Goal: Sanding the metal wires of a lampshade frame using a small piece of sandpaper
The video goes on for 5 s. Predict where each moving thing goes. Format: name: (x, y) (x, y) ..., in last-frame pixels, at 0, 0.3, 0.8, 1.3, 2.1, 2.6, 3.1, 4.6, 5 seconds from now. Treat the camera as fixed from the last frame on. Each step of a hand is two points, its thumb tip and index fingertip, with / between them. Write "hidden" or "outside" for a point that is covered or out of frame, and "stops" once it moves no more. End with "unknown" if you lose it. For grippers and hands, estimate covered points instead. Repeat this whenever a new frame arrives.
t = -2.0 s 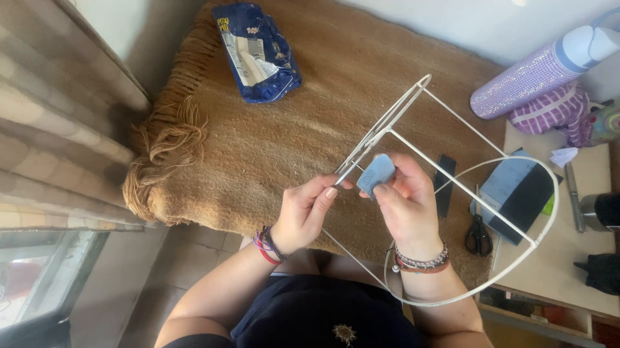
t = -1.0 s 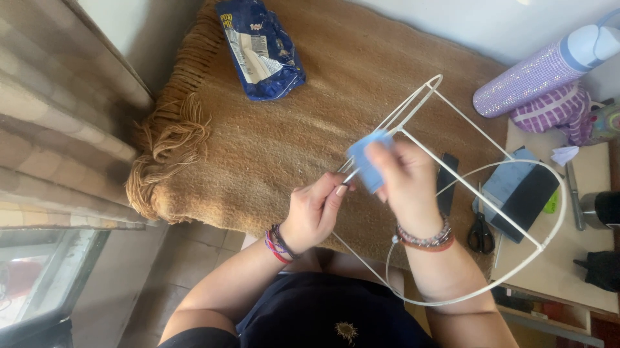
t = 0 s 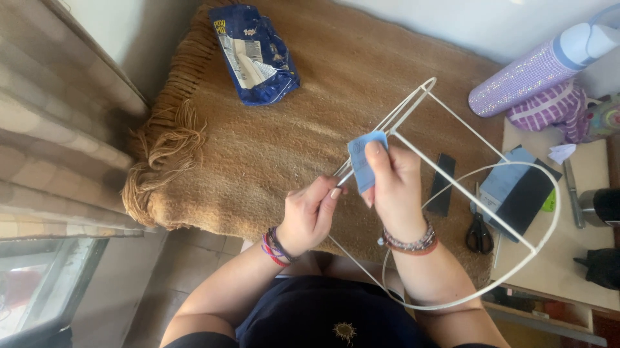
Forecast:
white wire lampshade frame: (439, 197) (436, 197) (437, 198) (438, 198) (437, 200) (413, 159) (366, 130) (381, 128) (351, 126)
small blue-backed sandpaper piece: (367, 159) (368, 161) (376, 153) (342, 185) (360, 164) (448, 198) (458, 218) (469, 196) (405, 209)
left hand: (333, 189)/(344, 194) (331, 190)/(341, 193) (332, 189)/(342, 195) (326, 189)/(332, 195) (328, 190)/(339, 192) (309, 127)/(320, 126) (382, 218)/(386, 210) (390, 209)/(383, 205) (355, 215)/(336, 196)
right hand: (370, 141)/(364, 185) (370, 139)/(364, 185) (381, 133)/(369, 172) (339, 167)/(350, 200) (359, 145)/(358, 193) (453, 184)/(444, 219) (467, 210)/(446, 239) (484, 187)/(455, 215) (398, 214)/(405, 220)

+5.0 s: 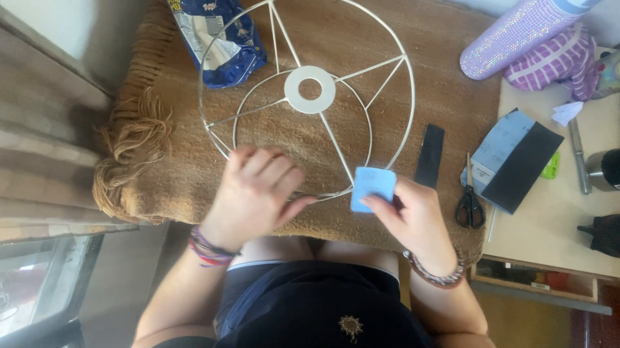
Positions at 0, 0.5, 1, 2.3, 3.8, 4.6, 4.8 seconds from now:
white wire lampshade frame: (306, 102) (303, 105) (305, 104) (306, 102) (305, 100) (294, 108) (284, 122)
small blue-backed sandpaper piece: (373, 189) (358, 181) (353, 185) (353, 185) (374, 170) (343, 180) (292, 195)
left hand: (317, 199)/(297, 179) (326, 198)/(313, 195) (322, 192)/(313, 194) (324, 190)/(312, 195) (326, 189)/(312, 195) (267, 198)/(265, 189) (225, 194)/(220, 192)
right hand: (364, 194)/(373, 200) (337, 210)/(349, 185) (350, 196)/(337, 197) (363, 199)/(355, 191) (368, 184)/(362, 183) (353, 194)/(342, 185) (303, 204)/(282, 196)

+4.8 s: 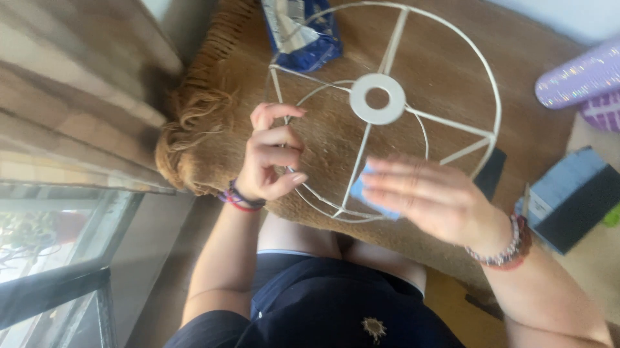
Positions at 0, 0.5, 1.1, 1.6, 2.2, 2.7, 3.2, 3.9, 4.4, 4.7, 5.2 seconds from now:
small blue-backed sandpaper piece: (373, 192) (360, 156) (354, 166) (361, 160) (355, 192) (344, 178) (351, 167) (349, 172) (346, 174) (351, 169) (349, 176)
left hand: (307, 179)/(292, 175) (305, 159)/(295, 167) (305, 157)/(296, 168) (303, 156)/(294, 168) (303, 157)/(295, 167) (303, 155)/(293, 167) (303, 154)/(294, 166) stops
right hand: (380, 203)/(365, 192) (373, 182)/(346, 174) (373, 184)/(348, 175) (376, 185)/(350, 174) (364, 190)/(341, 183) (371, 185)/(341, 177) (375, 191)/(347, 181) (365, 201)/(338, 193) (364, 204)/(339, 196) (368, 197)/(340, 189) (375, 201)/(348, 190)

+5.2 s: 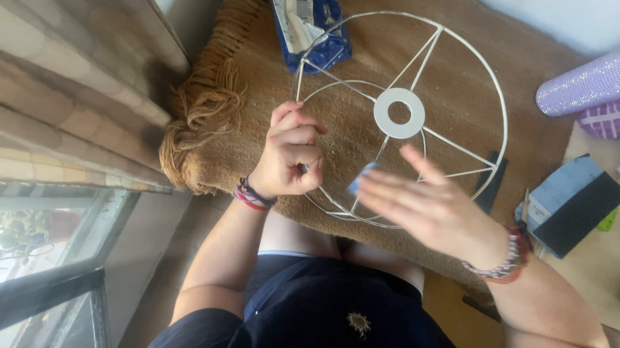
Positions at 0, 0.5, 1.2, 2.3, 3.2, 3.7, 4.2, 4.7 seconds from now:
white wire lampshade frame: (392, 126) (442, 129) (445, 129) (445, 129) (445, 129) (441, 129) (455, 141) (455, 148)
small blue-backed sandpaper piece: (363, 182) (458, 221) (467, 219) (459, 246) (480, 248) (469, 228) (527, 230) (539, 198)
left hand: (321, 156)/(310, 168) (418, 221)/(408, 209) (417, 214)/(408, 204) (437, 271)/(437, 237) (428, 242)/(434, 233) (426, 220)/(419, 211) (451, 197)/(450, 179) (471, 183)/(476, 170)
right hand: (389, 207)/(364, 196) (480, 239)/(467, 216) (465, 234)/(454, 211) (469, 247)/(473, 237) (494, 250)/(492, 242) (442, 230)/(469, 216) (513, 241)/(527, 226) (520, 197)/(538, 191)

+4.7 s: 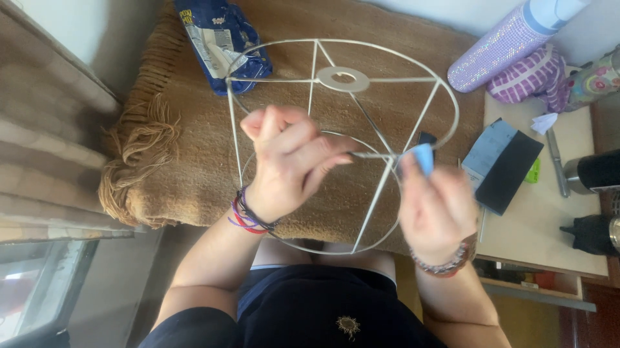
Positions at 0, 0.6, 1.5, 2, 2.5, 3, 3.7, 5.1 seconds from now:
white wire lampshade frame: (337, 133) (334, 134) (338, 137) (344, 140) (349, 142) (348, 140) (354, 144) (357, 146)
small blue-backed sandpaper piece: (418, 161) (387, 164) (417, 173) (387, 170) (407, 173) (382, 173) (393, 183) (442, 189)
left hand: (346, 159)/(356, 148) (341, 159)/(348, 151) (341, 159)/(351, 152) (348, 166)/(358, 160) (350, 171)/(360, 165) (349, 173)/(359, 166) (345, 165)/(347, 155) (346, 171)/(356, 175)
right hand: (407, 165)/(414, 156) (385, 157)/(389, 154) (408, 166)/(402, 162) (394, 174)/(378, 172) (405, 171)/(396, 175) (384, 174)/(377, 179) (394, 175)/(388, 181) (440, 185)/(437, 191)

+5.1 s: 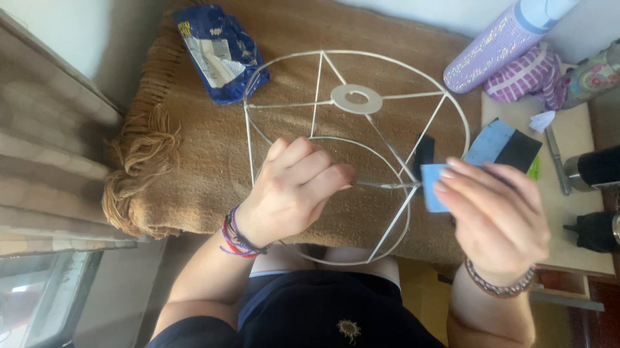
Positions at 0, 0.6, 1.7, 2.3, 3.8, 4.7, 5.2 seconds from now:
white wire lampshade frame: (351, 147) (347, 146) (321, 137) (319, 133) (326, 130) stops
small blue-backed sandpaper piece: (437, 188) (466, 217) (390, 199) (377, 156) (358, 161) (357, 167) (374, 141)
left hand: (341, 172)/(351, 176) (337, 204)/(346, 198) (290, 186)/(302, 180) (294, 148)/(308, 144) (307, 108)/(315, 115) (311, 122)/(321, 123) (309, 112)/(317, 119)
right hand: (435, 184)/(432, 189) (476, 223)/(473, 209) (386, 207)/(390, 200) (365, 163)/(366, 159) (364, 179)/(345, 163) (364, 186)/(346, 178) (371, 151)/(362, 151)

